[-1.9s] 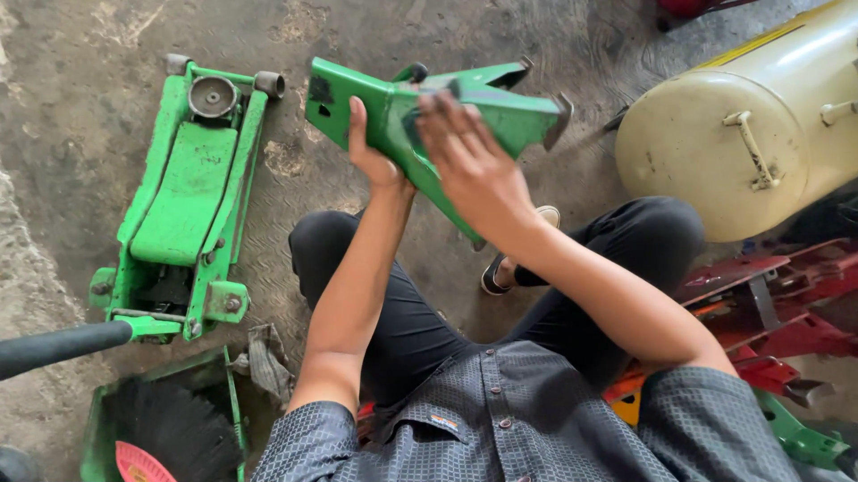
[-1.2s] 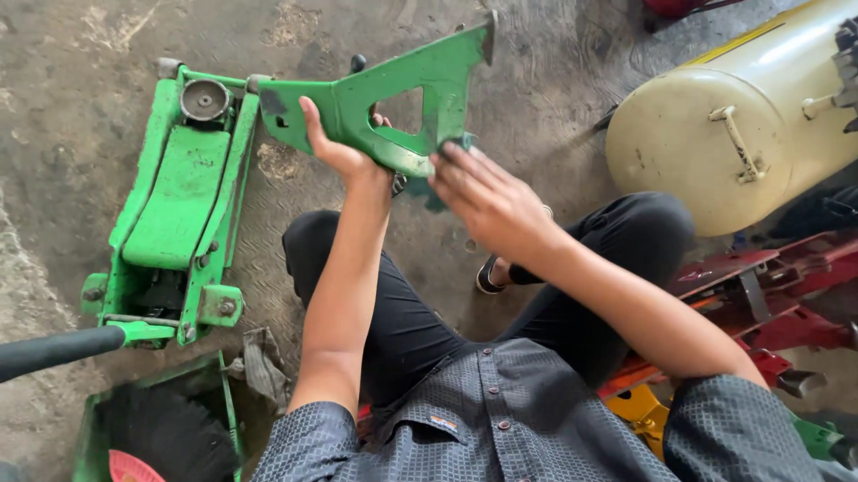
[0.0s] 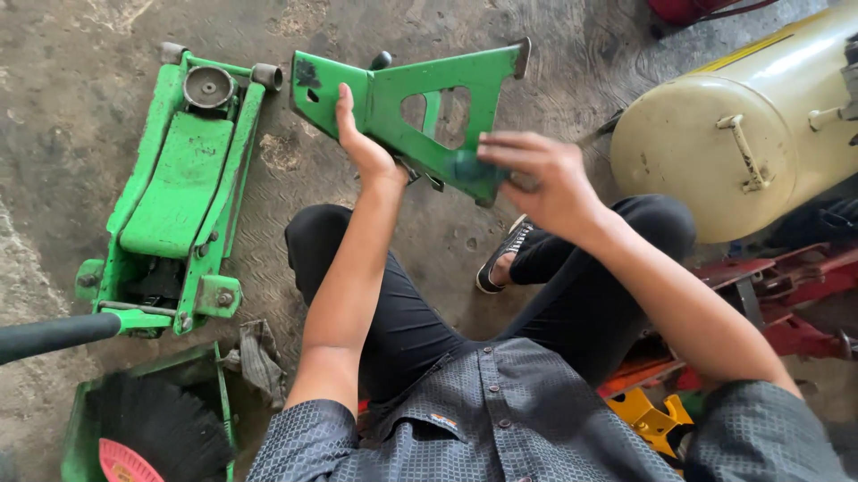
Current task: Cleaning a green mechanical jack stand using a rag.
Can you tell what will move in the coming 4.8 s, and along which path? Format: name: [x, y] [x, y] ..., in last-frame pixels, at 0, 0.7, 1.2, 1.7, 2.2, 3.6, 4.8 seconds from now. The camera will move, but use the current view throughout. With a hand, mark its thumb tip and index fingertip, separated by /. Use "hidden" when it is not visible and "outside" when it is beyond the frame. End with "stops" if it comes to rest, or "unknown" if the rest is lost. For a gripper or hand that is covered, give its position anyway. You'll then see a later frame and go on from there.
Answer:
green jack stand: [409, 114] [443, 125] [449, 169] [474, 175] [478, 200] [474, 214] [441, 212]
dark teal rag: [476, 170] [386, 118] [421, 137] [508, 99] hidden [519, 180] hidden
left hand: [335, 93]/[360, 77] [339, 118]/[377, 88] [355, 131]/[397, 111] [394, 126]/[440, 114] [440, 128]/[475, 131] [473, 157]/[470, 148] [386, 98]/[439, 115]
right hand: [499, 181]/[479, 149] [414, 153]/[390, 122] [450, 156]/[435, 124] [527, 115]/[511, 73] [487, 127]/[487, 135] [525, 161]/[530, 184] [482, 205]/[477, 227]

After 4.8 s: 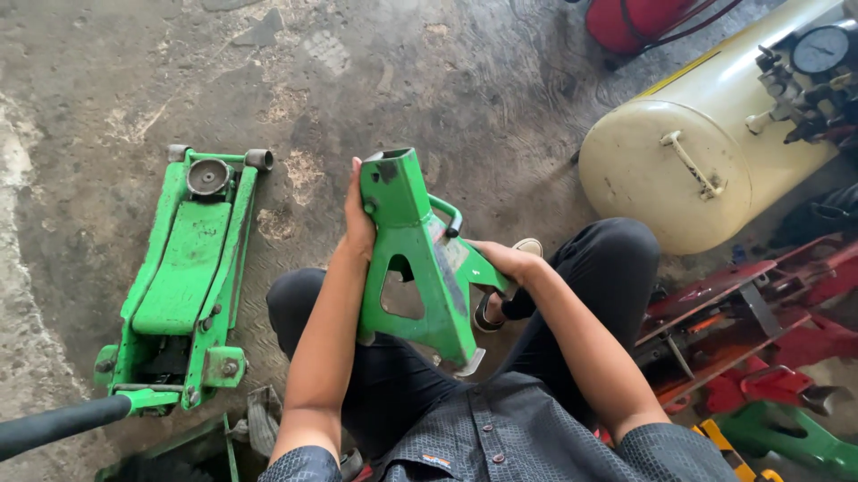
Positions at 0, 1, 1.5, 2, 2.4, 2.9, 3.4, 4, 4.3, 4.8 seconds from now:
green jack stand: [418, 254] [400, 189] [373, 183] [389, 185] [397, 182] [419, 206] [423, 208] [425, 218] [420, 212] [402, 208]
dark teal rag: hidden [489, 180] hidden hidden hidden [455, 150] [445, 153] [436, 156] [431, 157] [378, 157]
left hand: [350, 161]/[400, 169] [280, 229]/[330, 152] [290, 179]/[311, 143] [317, 189]/[330, 154] [323, 180]/[330, 148] [342, 187]/[358, 156] [360, 191]/[376, 157] [369, 190]/[389, 164] [361, 189]/[377, 159] [354, 190]/[367, 159]
right hand: [460, 242]/[458, 264] [466, 168]/[492, 167] [434, 220]/[442, 187] [396, 212]/[384, 171] [456, 184]/[455, 148] [460, 141]/[453, 134] [466, 136]/[497, 154] [404, 159]/[418, 170] [428, 156]/[442, 166] [415, 218]/[380, 166]

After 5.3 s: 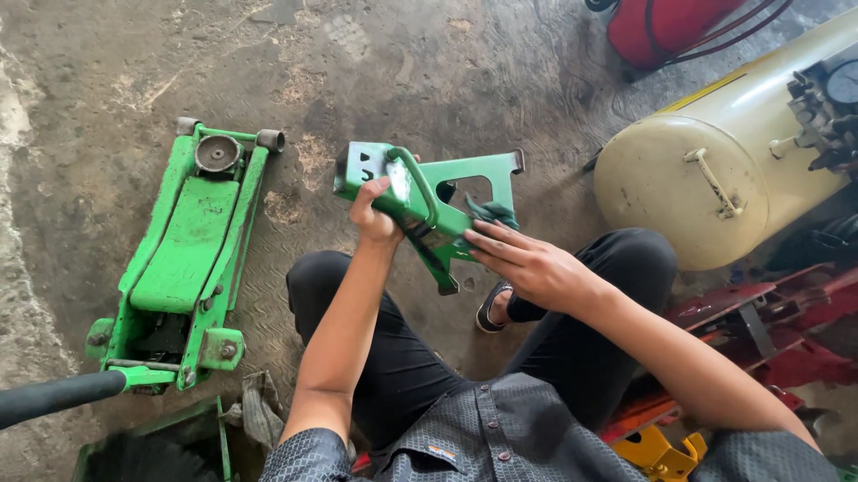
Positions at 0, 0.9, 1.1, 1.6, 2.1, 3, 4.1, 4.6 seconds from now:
green jack stand: [429, 204] [430, 197] [432, 200] [438, 199] [430, 198] [429, 208] [535, 187] [426, 154]
dark teal rag: [491, 217] [389, 169] [396, 181] [402, 183] [385, 181] [492, 181] hidden [519, 203]
left hand: [379, 183]/[397, 152] [385, 189]/[385, 161] [383, 189]/[383, 164] [389, 198]/[394, 177] [366, 178]/[382, 164] [386, 183]/[374, 165] [525, 231]/[505, 198] [347, 195]/[375, 159]
right hand: [503, 279]/[474, 248] [399, 194]/[385, 155] [404, 210]/[394, 176] [423, 234]/[390, 169] [400, 201]/[385, 171] [505, 166]/[511, 172] [591, 194]/[551, 158] [516, 219]/[523, 210]

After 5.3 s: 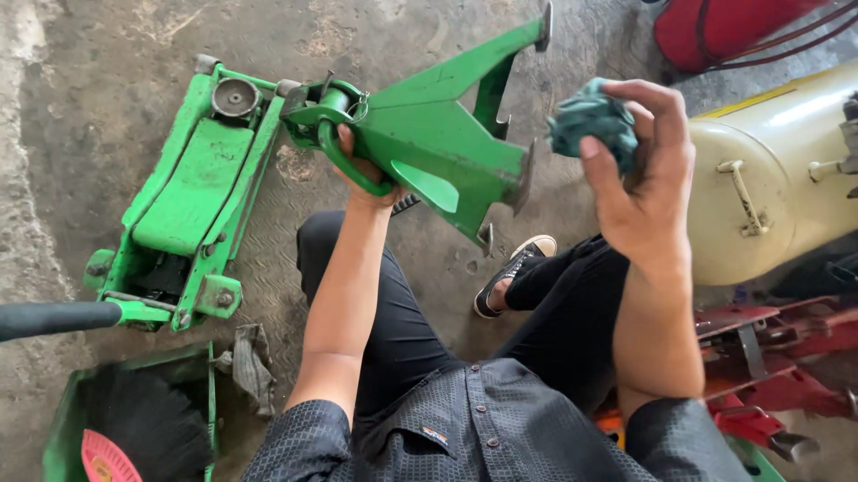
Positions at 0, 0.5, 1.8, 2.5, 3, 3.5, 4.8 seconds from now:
green jack stand: [422, 134] [447, 148] [457, 144] [464, 139] [458, 136] [457, 135] [460, 126]
dark teal rag: [591, 126] [517, 81] [500, 98] [511, 119] [485, 116] [480, 109] [509, 139]
left hand: [339, 129]/[385, 101] [379, 146]/[393, 117] [427, 174]/[428, 142] [436, 167]/[440, 157] [425, 161]/[435, 149] [427, 161]/[435, 152] [418, 146]/[428, 129]
right hand: [585, 138]/[607, 100] [527, 100]/[518, 71] [485, 153]/[490, 102] [533, 143]/[534, 107] [510, 148]/[489, 110] [487, 132]/[493, 107] [517, 171]/[517, 129]

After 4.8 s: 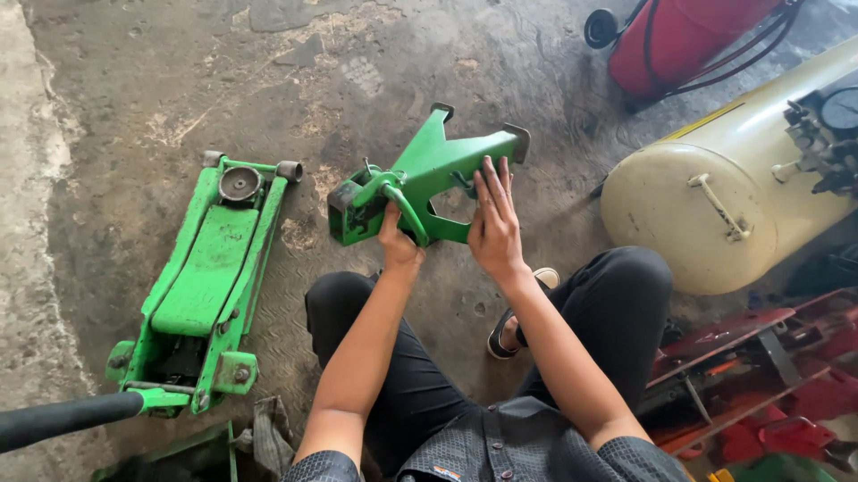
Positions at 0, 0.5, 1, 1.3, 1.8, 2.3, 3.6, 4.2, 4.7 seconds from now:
green jack stand: [426, 177] [406, 155] [439, 169] [447, 182] [427, 183] [418, 178] [433, 197] [430, 190] [426, 187]
dark teal rag: [469, 183] [397, 188] [370, 192] [401, 183] [438, 177] [450, 191] [458, 188] [488, 188] [437, 194]
left hand: [390, 201]/[398, 184] [377, 183]/[365, 164] [419, 222]/[407, 194] [441, 221]/[413, 181] [430, 219]/[410, 187] [428, 215]/[407, 188] [435, 226]/[416, 194] [438, 222]/[422, 198] [418, 214]/[417, 200]
right hand: [483, 210]/[474, 174] [396, 198]/[388, 169] [356, 189]/[364, 188] [400, 184]/[381, 173] [443, 156]/[432, 155] [427, 183]/[431, 179] [434, 179]/[425, 167] [469, 168]/[467, 163] [447, 200]/[442, 183]

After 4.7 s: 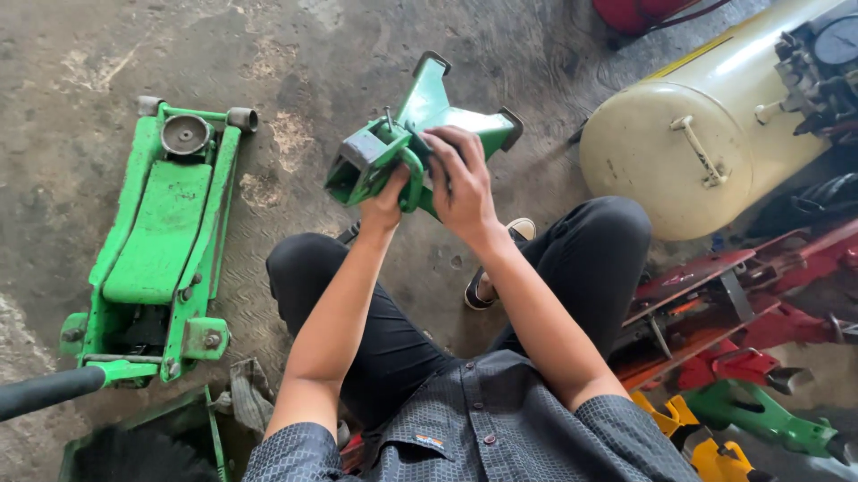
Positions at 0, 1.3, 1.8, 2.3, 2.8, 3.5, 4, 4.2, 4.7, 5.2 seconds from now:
green jack stand: [416, 137] [428, 139] [422, 141] [428, 143] [428, 145] [439, 150] [441, 142] [439, 150] [452, 169] [451, 177]
dark teal rag: [426, 145] [464, 159] [474, 179] [473, 164] [471, 138] [458, 156] [423, 201] [527, 164] [531, 127] [535, 99]
left hand: [407, 167]/[405, 152] [435, 181]/[413, 148] [446, 185]/[413, 147] [447, 184]/[413, 149] [450, 186]/[417, 148] [455, 197]/[431, 151] [447, 184]/[422, 148] [453, 190]/[421, 150] [464, 210]/[432, 161] [393, 197]/[397, 167]
right hand: [438, 151]/[432, 132] [447, 147]/[446, 147] [460, 145]/[459, 155] [457, 138]/[462, 144] [442, 127]/[452, 135] [443, 128]/[455, 142] [421, 187]/[425, 181] [565, 122]/[538, 133] [466, 105]/[454, 104] [536, 76]/[533, 94]

